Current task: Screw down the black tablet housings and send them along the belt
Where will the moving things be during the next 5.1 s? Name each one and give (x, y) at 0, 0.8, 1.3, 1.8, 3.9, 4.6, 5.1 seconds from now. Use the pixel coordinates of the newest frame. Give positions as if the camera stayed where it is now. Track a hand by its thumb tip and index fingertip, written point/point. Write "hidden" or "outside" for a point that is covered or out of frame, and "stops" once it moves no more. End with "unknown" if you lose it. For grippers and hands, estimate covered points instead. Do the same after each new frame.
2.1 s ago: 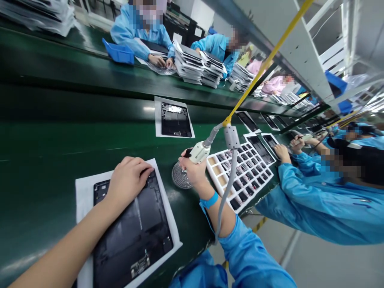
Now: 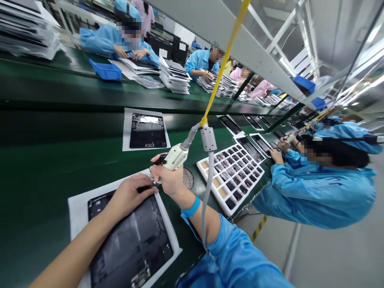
white electric screwdriver: (174, 158) (169, 155) (164, 157) (149, 158) (175, 150) (155, 159) (150, 164)
left hand: (160, 188)/(157, 189) (148, 180)/(149, 184) (149, 180)/(150, 184) (141, 179)/(143, 180) (152, 182)/(150, 182) (144, 182)/(148, 184) (143, 184)/(146, 185)
right hand: (151, 167)/(154, 161) (145, 164)/(151, 159) (142, 168)/(148, 162) (128, 170)/(133, 166) (151, 157)/(160, 155) (134, 171)/(140, 166) (128, 178)/(134, 171)

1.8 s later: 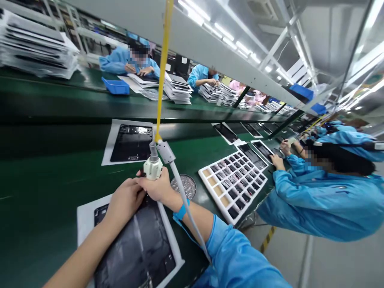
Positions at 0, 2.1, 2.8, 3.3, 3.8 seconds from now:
white electric screwdriver: (153, 168) (178, 160) (158, 169) (153, 174) (199, 180)
left hand: (145, 188)/(146, 189) (155, 190)/(153, 191) (147, 191)/(151, 193) (146, 193)/(149, 194) outside/(62, 274)
right hand: (133, 179)/(137, 176) (155, 167)/(163, 165) (139, 180)/(144, 175) (133, 187)/(138, 180) (178, 183)/(182, 180)

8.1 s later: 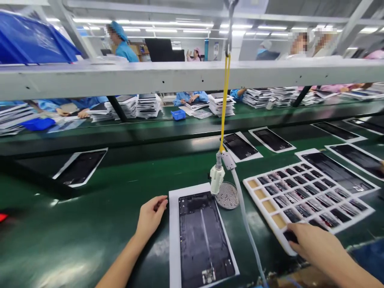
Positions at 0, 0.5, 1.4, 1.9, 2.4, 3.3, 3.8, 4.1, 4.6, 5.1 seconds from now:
white electric screwdriver: (217, 178) (217, 178) (217, 178) (217, 178) (211, 187) (240, 174) (239, 174) (234, 170) (226, 174) (222, 172)
stack of small black wired modules: (290, 236) (293, 235) (264, 247) (153, 215) (137, 220) stops
left hand: (168, 200)/(168, 199) (168, 200)/(167, 197) (245, 285)/(237, 227) (159, 216)/(155, 208) (137, 222)/(139, 223) (213, 191)/(214, 196) stops
right hand: (297, 241)/(292, 238) (295, 240)/(302, 243) (277, 258)/(254, 237) (265, 185)/(263, 182) (207, 197)/(208, 180) (228, 182)/(230, 178) (228, 181)/(231, 178) (228, 173)/(234, 160) (225, 174)/(234, 165) (225, 169)/(234, 162)

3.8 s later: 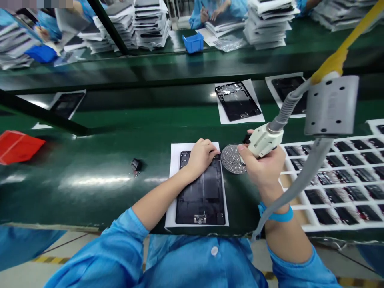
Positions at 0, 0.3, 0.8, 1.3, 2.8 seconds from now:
white electric screwdriver: (263, 141) (258, 134) (239, 138) (233, 135) (221, 139)
right hand: (240, 146)/(244, 142) (243, 135)/(258, 118) (237, 136)/(254, 125) (239, 129)/(256, 121) (227, 132)/(241, 127)

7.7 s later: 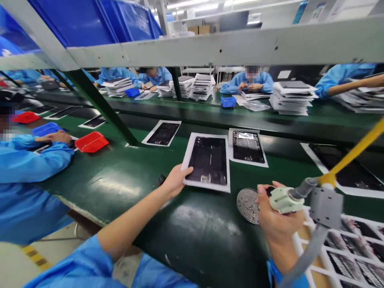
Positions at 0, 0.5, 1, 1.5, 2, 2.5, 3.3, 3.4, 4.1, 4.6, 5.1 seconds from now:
white electric screwdriver: (284, 201) (290, 203) (293, 207) (285, 205) (292, 209) (283, 187) (250, 171) (249, 171) (276, 191) (259, 172) (246, 171)
black tablet housing on white sheet: (208, 161) (207, 219) stops
left hand: (198, 168)/(195, 167) (172, 199)/(171, 195) (164, 182)/(162, 184) (212, 186)/(211, 187) (230, 184)/(229, 188) (230, 187)/(229, 188) (232, 186)/(230, 188) (231, 186)/(230, 188) (232, 187)/(230, 188) (231, 186)/(230, 187) (230, 184)/(231, 188)
right hand: (258, 186)/(270, 185) (260, 186)/(275, 182) (262, 194)/(277, 190) (257, 192)/(272, 189) (260, 194)/(277, 190) (253, 176)/(269, 172) (230, 165)/(242, 164) (229, 165)/(241, 164) (251, 179)/(265, 179) (238, 168)/(251, 165) (228, 167)/(239, 164)

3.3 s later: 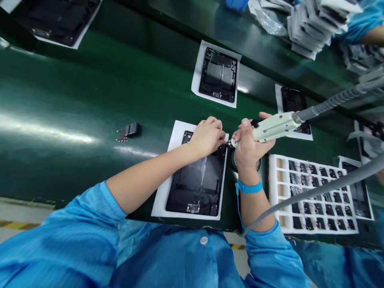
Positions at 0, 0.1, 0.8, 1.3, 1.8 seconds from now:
white electric screwdriver: (272, 128) (269, 128) (294, 153) (292, 132) (266, 128)
right hand: (245, 118)/(256, 117) (243, 117)/(254, 116) (266, 138)/(278, 138) (260, 123)/(276, 121) (240, 121)/(254, 117)

